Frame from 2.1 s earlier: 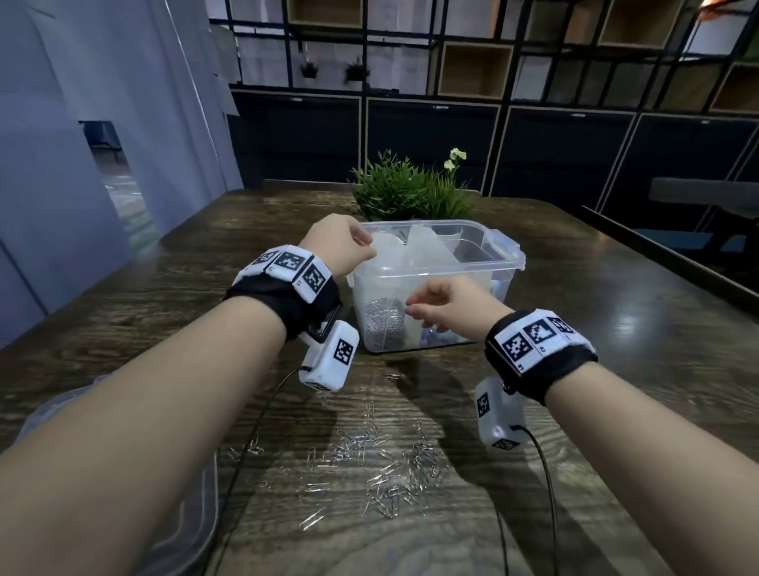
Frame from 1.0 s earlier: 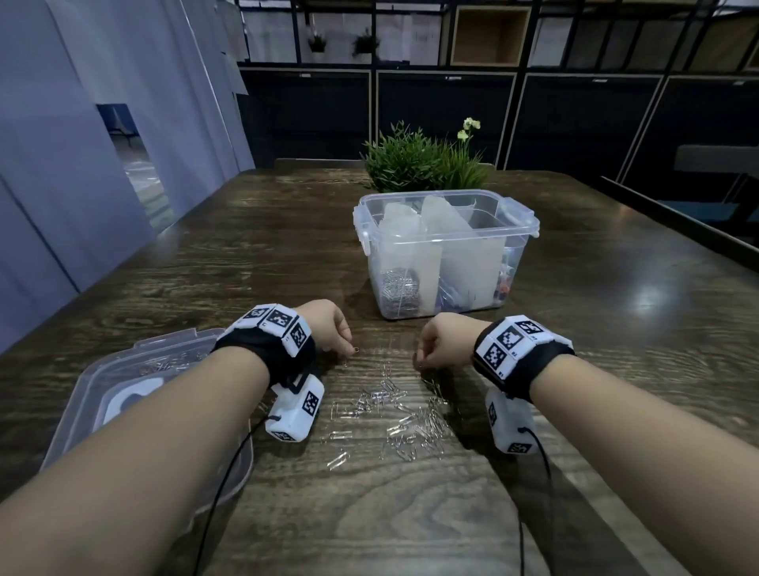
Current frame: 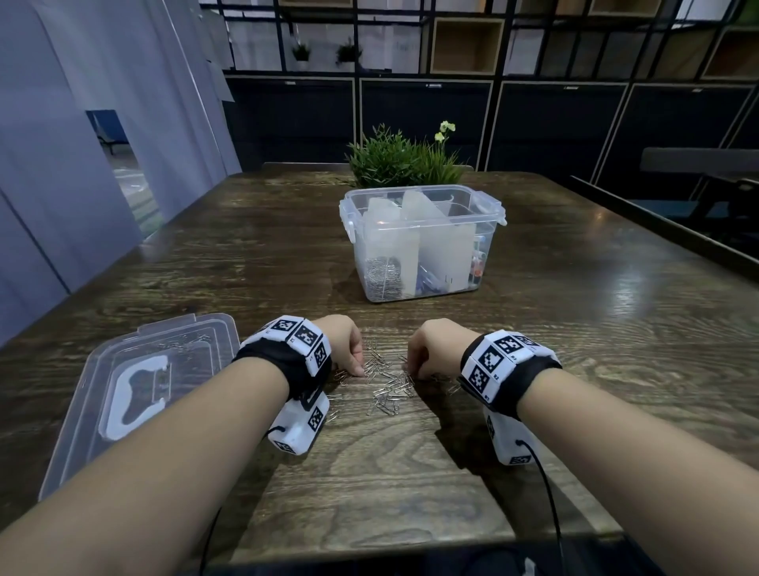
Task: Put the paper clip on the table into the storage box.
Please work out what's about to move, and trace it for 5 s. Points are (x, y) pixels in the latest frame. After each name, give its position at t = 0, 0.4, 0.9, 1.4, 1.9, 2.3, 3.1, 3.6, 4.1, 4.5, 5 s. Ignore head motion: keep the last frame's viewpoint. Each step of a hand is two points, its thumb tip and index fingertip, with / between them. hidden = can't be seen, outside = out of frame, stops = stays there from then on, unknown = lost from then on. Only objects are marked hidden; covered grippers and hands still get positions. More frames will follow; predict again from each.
clear plastic lid with white handle: (148, 390) (148, 390) (148, 390) (148, 390) (148, 390) (148, 390) (210, 391) (182, 359) (130, 359) stops
bunch of silver paper clips: (412, 376) (410, 376) (408, 374) (407, 266) (383, 208) hidden hidden hidden hidden hidden hidden
bunch of silver paper clips: hidden (376, 363) (376, 369) (347, 319) (351, 208) hidden hidden hidden hidden hidden hidden
left hand: (364, 375)/(359, 366) (378, 359)/(373, 353) (375, 367)/(370, 365) (360, 304)/(355, 309) (351, 199)/(349, 203) (379, 197)/(383, 209) (251, 346)/(240, 345) (214, 318)/(207, 336) (284, 345)/(279, 331) (325, 405)/(312, 363) (356, 397)/(352, 374)
right hand: (417, 374)/(409, 369) (412, 373)/(407, 368) (411, 373)/(410, 369) (407, 265)/(408, 264) (385, 198)/(384, 209) (425, 207)/(424, 212) (330, 361)/(330, 329) (260, 378)/(252, 348) (327, 381)/(320, 372) (359, 398)/(358, 349) (388, 376)/(374, 371)

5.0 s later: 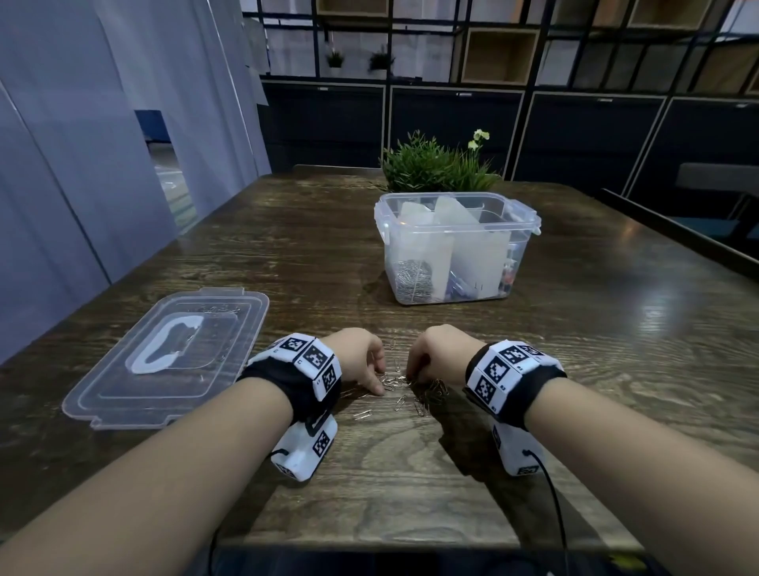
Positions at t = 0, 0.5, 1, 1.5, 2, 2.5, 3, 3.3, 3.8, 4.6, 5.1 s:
bunch of silver paper clips: (413, 384) (414, 379) (427, 311) (413, 224) hidden hidden hidden hidden hidden hidden hidden
bunch of silver paper clips: (385, 385) (397, 376) (379, 297) (394, 216) hidden hidden hidden hidden hidden hidden hidden
bunch of silver paper clips: hidden hidden hidden hidden hidden hidden hidden hidden (419, 384) (408, 382) (401, 377)
left hand: (386, 395)/(382, 372) (393, 378)/(390, 372) (379, 298)/(376, 299) (391, 215)/(388, 216) (419, 200)/(426, 206) (332, 345)/(313, 357) (359, 316)/(366, 309) (344, 308)/(343, 305) (320, 378)/(317, 363) (338, 390)/(343, 387) (340, 385)/(340, 385)
right hand: (418, 376)/(404, 371) (415, 376)/(411, 373) (433, 316)/(434, 319) (410, 218)/(412, 221) (464, 206)/(460, 206) (455, 374)/(471, 349) (408, 358)/(413, 326) (355, 355)/(346, 333) (430, 391)/(424, 357) (404, 400)/(422, 376) (417, 385)/(411, 387)

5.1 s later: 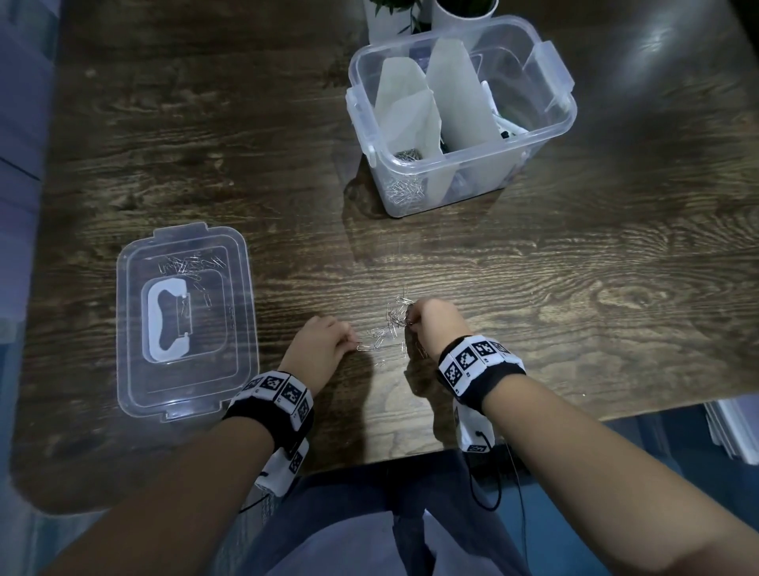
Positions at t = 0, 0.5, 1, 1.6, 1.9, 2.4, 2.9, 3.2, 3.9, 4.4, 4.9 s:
bunch of silver paper clips: (403, 317) (408, 317) (420, 328) (413, 128) hidden hidden hidden hidden hidden hidden hidden
bunch of silver paper clips: (362, 347) (395, 318) (396, 320) (380, 199) (416, 147) hidden hidden hidden hidden hidden hidden
bunch of silver paper clips: hidden hidden hidden hidden hidden hidden hidden (410, 344) (395, 337) (395, 338) (409, 312)
bunch of silver paper clips: hidden hidden hidden hidden hidden hidden hidden (383, 335) (386, 332) (386, 337) (366, 283)
left hand: (352, 342)/(352, 341) (399, 326)/(403, 298) (396, 317)/(390, 315) (371, 196)/(368, 197) (416, 138)/(413, 139) (345, 267)/(337, 250) (355, 345)/(357, 334) (380, 356)/(368, 306) (383, 335)/(384, 325) (381, 329)/(380, 326) (362, 278)/(366, 278)
right hand: (418, 322)/(412, 318) (419, 326)/(412, 320) (428, 324)/(423, 324) (415, 124)/(412, 127) (456, 106)/(446, 119) (396, 309)/(391, 273) (375, 344)/(366, 305) (430, 372)/(427, 324) (398, 347)/(392, 324) (402, 332)/(399, 330) (413, 304)/(413, 306)

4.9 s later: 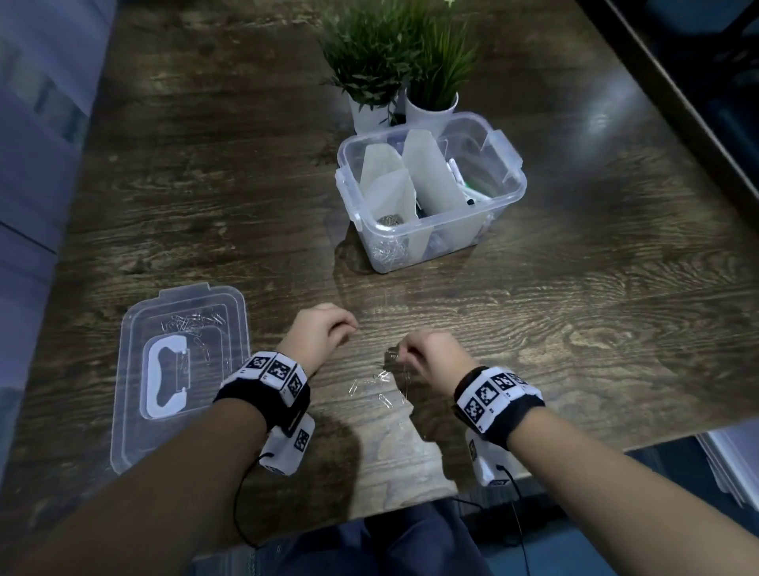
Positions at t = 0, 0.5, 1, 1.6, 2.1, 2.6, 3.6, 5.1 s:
bunch of silver paper clips: (396, 357) (390, 210) hidden hidden hidden hidden hidden hidden
bunch of silver paper clips: (356, 331) (379, 207) hidden hidden hidden hidden hidden hidden
bunch of silver paper clips: hidden hidden hidden (405, 383) (416, 374) (424, 369) (406, 380) (406, 381)
bunch of silver paper clips: hidden hidden hidden (382, 374) (380, 377) (384, 385) hidden (367, 366)
left hand: (352, 328)/(356, 327) (369, 203)/(374, 199) (392, 198)/(402, 182) (365, 387)/(354, 375) (381, 378)/(378, 363) (387, 374)/(386, 376) (386, 387)/(381, 385) (366, 365)/(358, 360)
right hand: (400, 350)/(400, 352) (389, 203)/(389, 207) (435, 249)/(436, 248) (413, 387)/(405, 364) (418, 376)/(417, 371) (429, 371)/(422, 363) (410, 374)/(407, 374) (411, 376)/(412, 376)

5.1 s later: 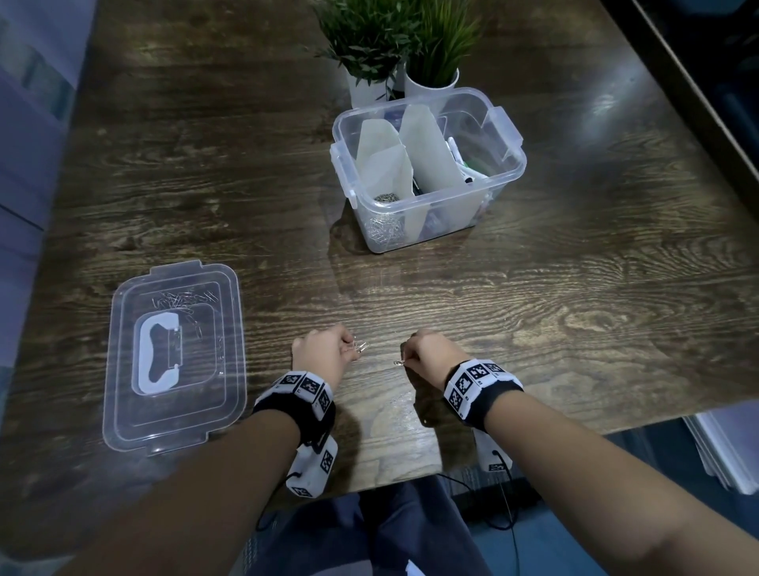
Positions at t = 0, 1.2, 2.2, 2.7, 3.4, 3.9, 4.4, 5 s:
clear plastic lid with white handle: (174, 355) (174, 355) (174, 355) (195, 352) (271, 353) (366, 354) (372, 345) (372, 345)
bunch of silver paper clips: (400, 362) (366, 331) (399, 171) hidden hidden hidden hidden hidden
bunch of silver paper clips: (361, 347) (349, 332) hidden hidden hidden hidden hidden hidden
left hand: (360, 346)/(352, 341) (353, 326)/(347, 327) (377, 199)/(371, 185) (178, 295)/(149, 301) (242, 325)/(225, 306) (362, 320)/(360, 292) (409, 361)/(381, 344) (382, 335)/(382, 340)
right hand: (405, 357)/(406, 357) (374, 328)/(372, 330) (402, 169)/(400, 172) (257, 203)/(255, 198) (302, 342)/(308, 305) (420, 373)/(420, 344) (427, 348)/(407, 311) (427, 329)/(419, 329)

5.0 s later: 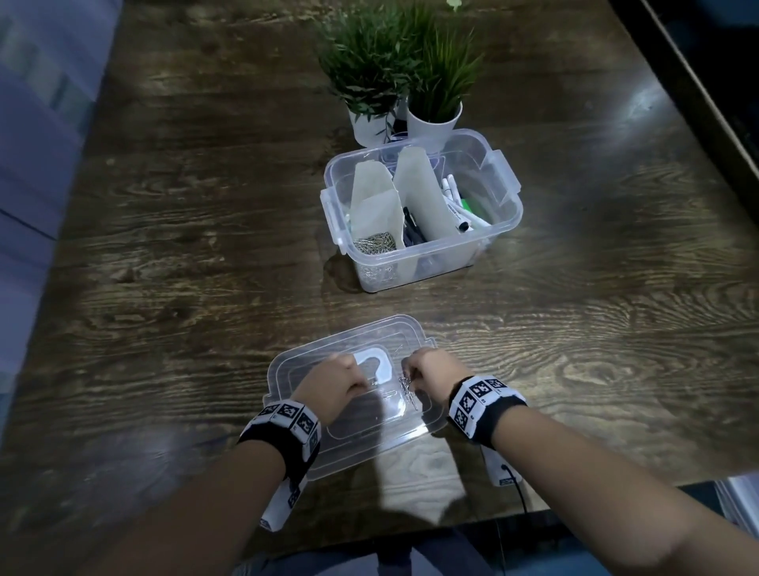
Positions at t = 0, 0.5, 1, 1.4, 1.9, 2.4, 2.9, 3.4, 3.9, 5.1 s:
bunch of silver paper clips: (409, 384) (408, 386) (396, 353) (376, 236) hidden hidden hidden hidden hidden hidden
bunch of silver paper clips: hidden hidden hidden hidden hidden hidden (403, 385) (406, 390) (402, 395) (379, 240)
left hand: (368, 383)/(368, 385) (374, 392)/(359, 393) (346, 347)/(344, 351) (332, 298)/(330, 302) (372, 232)/(384, 224) (368, 398)/(359, 392) (352, 398)/(352, 392) (364, 398)/(358, 396) (389, 389)/(388, 393) (337, 266)/(337, 255)
right hand: (415, 376)/(408, 374) (412, 376)/(407, 373) (397, 357)/(398, 353) (371, 235)/(377, 234) (423, 292)/(426, 283) (408, 405)/(395, 365) (408, 389)/(404, 377) (407, 395)/(404, 385) (405, 398)/(402, 388) (377, 243)/(382, 240)

